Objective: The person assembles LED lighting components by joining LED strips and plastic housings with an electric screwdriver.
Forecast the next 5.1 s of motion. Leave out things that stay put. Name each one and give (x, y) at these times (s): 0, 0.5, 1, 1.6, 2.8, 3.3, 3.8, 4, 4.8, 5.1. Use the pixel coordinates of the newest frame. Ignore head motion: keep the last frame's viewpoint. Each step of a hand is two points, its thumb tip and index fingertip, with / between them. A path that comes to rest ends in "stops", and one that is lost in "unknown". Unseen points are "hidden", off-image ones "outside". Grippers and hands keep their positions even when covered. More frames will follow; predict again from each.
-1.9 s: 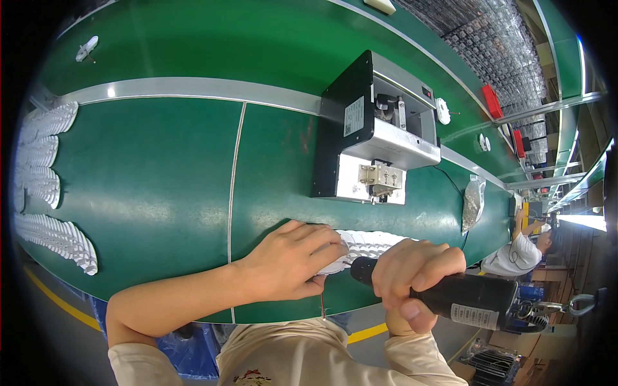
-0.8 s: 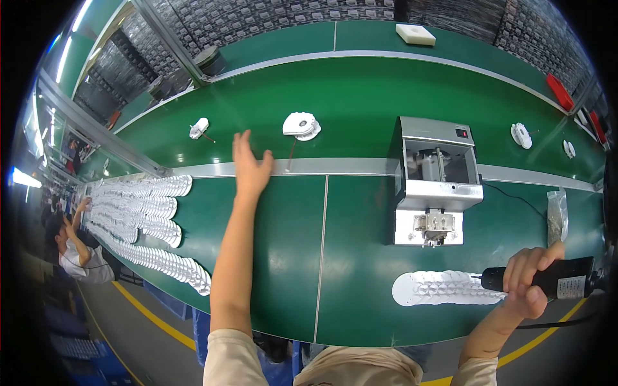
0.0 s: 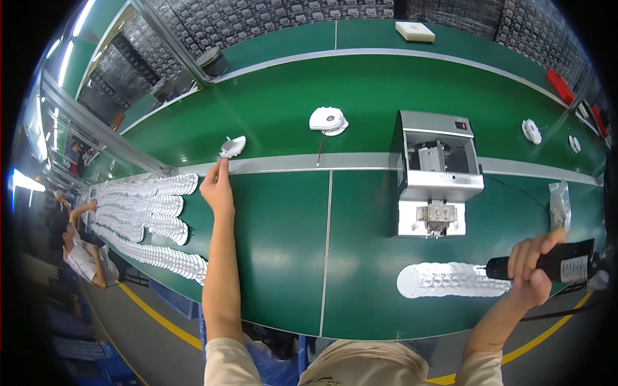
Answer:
black electric screwdriver: (543, 265) (543, 264) (544, 268) (542, 267) (539, 266) (535, 245) (516, 194) (507, 192) (482, 264) (479, 264)
white round plastic housing with wire: (233, 147) (276, 181) (358, 214) (403, 277) (420, 277) (410, 280) (395, 281) stops
left hand: (224, 161)/(225, 160) (273, 187)/(266, 204) (328, 266)/(360, 247) (380, 296)/(390, 286) (400, 302)/(417, 291) (397, 304)/(409, 293) (394, 303)/(400, 293) stops
right hand: (535, 274)/(547, 244) (531, 274)/(542, 245) (528, 279)/(540, 246) (530, 280)/(543, 242) (524, 283)/(540, 247) (524, 265)/(534, 223) (505, 196)/(510, 161) (488, 194)/(495, 162) (455, 288)/(471, 252) (451, 287)/(465, 253)

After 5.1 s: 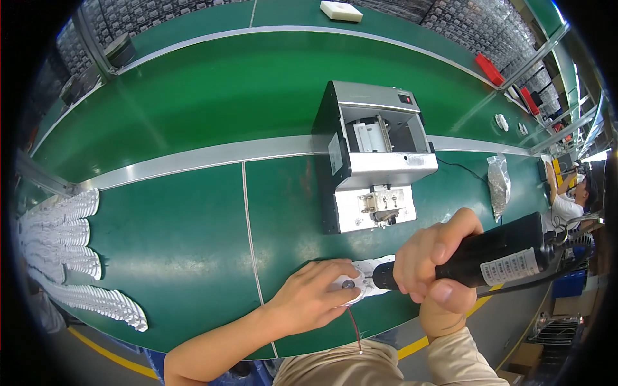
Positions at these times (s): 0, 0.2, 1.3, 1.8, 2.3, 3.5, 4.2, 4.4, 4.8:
black electric screwdriver: (464, 259) (457, 259) (498, 223) (487, 168) (472, 229) (427, 307) (428, 320) (429, 320) (520, 254)
white round plastic housing with wire: (348, 285) (348, 285) (348, 285) (348, 283) (346, 284) (349, 284) (350, 284) (349, 284) (324, 308)
left hand: (342, 305)/(357, 294) (344, 306)/(357, 293) (343, 303)/(355, 293) (340, 303)/(354, 292) (342, 302)/(354, 292) (352, 301)/(353, 297) (344, 310)/(356, 294) (343, 310)/(355, 293) (310, 322)/(334, 294)
right hand: (434, 290)/(443, 248) (429, 290)/(437, 247) (513, 234)/(522, 169) (470, 171)/(469, 122) (467, 246)/(478, 195) (411, 345)/(430, 311) (396, 347)/(417, 321) (399, 347)/(421, 315) (525, 277)/(535, 234)

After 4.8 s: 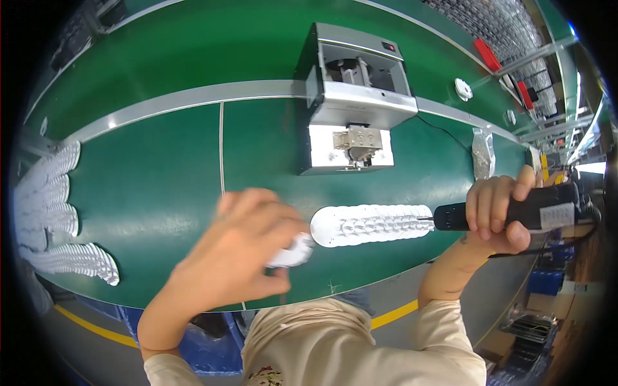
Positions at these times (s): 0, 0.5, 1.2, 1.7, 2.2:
black electric screwdriver: (507, 211) (511, 184) (500, 131) (518, 146) (528, 155)
white round plastic housing with wire: (292, 251) (225, 48) stops
left hand: (278, 271)/(303, 238) (212, 121)/(188, 76) (219, 112)/(191, 80) (214, 125)/(199, 86) (226, 125)/(213, 86)
right hand: (513, 238)/(524, 193) (507, 198)/(500, 157) (519, 123)/(527, 101) (540, 153)/(542, 127) (540, 178)/(537, 143)

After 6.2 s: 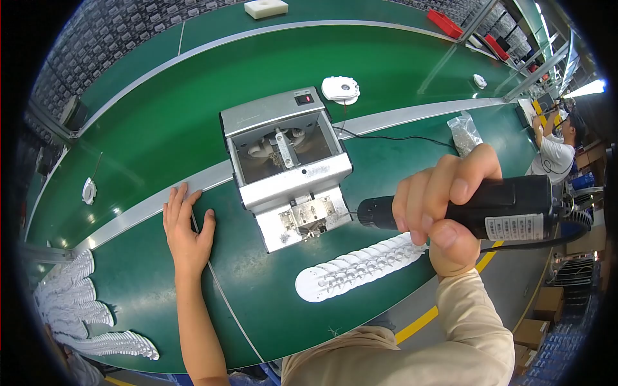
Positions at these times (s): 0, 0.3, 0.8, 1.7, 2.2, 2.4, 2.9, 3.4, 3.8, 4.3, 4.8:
black electric screwdriver: (462, 209) (462, 208) (459, 213) (473, 213) (502, 257) (504, 261) (476, 265) (439, 262) (410, 207) (355, 179) (375, 293)
white round plastic housing with wire: (89, 191) (89, 191) (89, 191) (122, 230) (290, 325) (329, 309) (318, 306) (309, 304) (303, 303) (298, 299) (297, 298)
left hand: (204, 215)/(196, 196) (205, 214)/(197, 195) (160, 183)/(124, 172) (141, 225)/(118, 210) (268, 311)/(271, 292) (305, 304)/(311, 295) (310, 303)/(319, 293) (318, 302)/(322, 293) (318, 304)/(322, 297) stops
right hand: (427, 237)/(463, 186) (426, 238)/(462, 187) (450, 230)/(469, 179) (484, 220)/(495, 162) (503, 267)/(522, 211) (515, 277)/(532, 224) (465, 295)/(485, 233) (422, 295)/(410, 231) (391, 218)/(376, 124) (324, 204)/(318, 144) (362, 312)/(370, 267)

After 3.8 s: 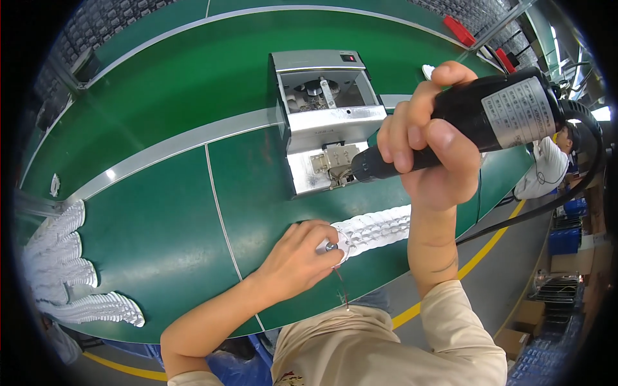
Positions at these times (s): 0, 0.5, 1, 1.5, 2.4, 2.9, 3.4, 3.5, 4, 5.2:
black electric screwdriver: (459, 125) (415, 102) (422, 215) (413, 227) (435, 124) (430, 209) (414, 241) (420, 262) (416, 261) (477, 220)
white round plastic housing with wire: (331, 247) (325, 247) (325, 247) (326, 246) (328, 249) (329, 249) (332, 249) (335, 249) (333, 247) (286, 46)
white round plastic housing with wire: (55, 184) (55, 184) (55, 184) (55, 184) (55, 184) (55, 184) (55, 184) (55, 184) (55, 184) (109, 142)
left hand: (329, 267)/(336, 257) (327, 268)/(341, 257) (326, 269)/(341, 257) (327, 270)/(339, 257) (327, 269)/(341, 256) (330, 266)/(343, 257) (332, 267)/(342, 258) (330, 271)/(342, 259) (327, 274)/(342, 256) (121, 144)/(105, 142)
right hand: (446, 132)/(435, 64) (387, 121)/(383, 76) (407, 240)/(419, 188) (376, 257)/(391, 214) (406, 127)/(406, 74) (434, 227)/(441, 175) (400, 273)/(418, 230) (395, 291)/(414, 253) (391, 294)/(405, 257) (458, 252)/(468, 207)

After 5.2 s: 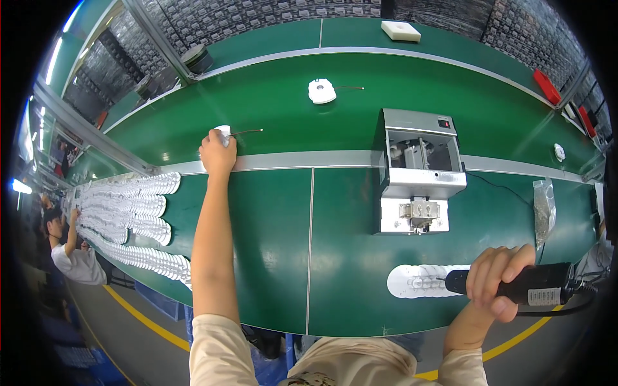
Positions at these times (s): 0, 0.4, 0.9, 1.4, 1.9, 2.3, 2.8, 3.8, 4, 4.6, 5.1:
black electric screwdriver: (512, 284) (517, 276) (517, 278) (515, 280) (514, 265) (513, 251) (498, 196) (458, 272) (453, 275) (446, 276) (486, 198)
white round plastic housing with wire: (222, 136) (254, 196) (389, 284) (407, 278) (409, 277) (400, 281) (385, 280) (380, 279) stops
left hand: (231, 140)/(214, 133) (249, 214)/(251, 166) (371, 298)/(384, 288) (389, 296)/(404, 288) (388, 297)/(404, 290) (386, 302)/(398, 292) (376, 303)/(389, 293) stops
right hand: (488, 308)/(508, 271) (498, 297)/(517, 261) (495, 306)/(515, 266) (491, 305)/(513, 267) unknown

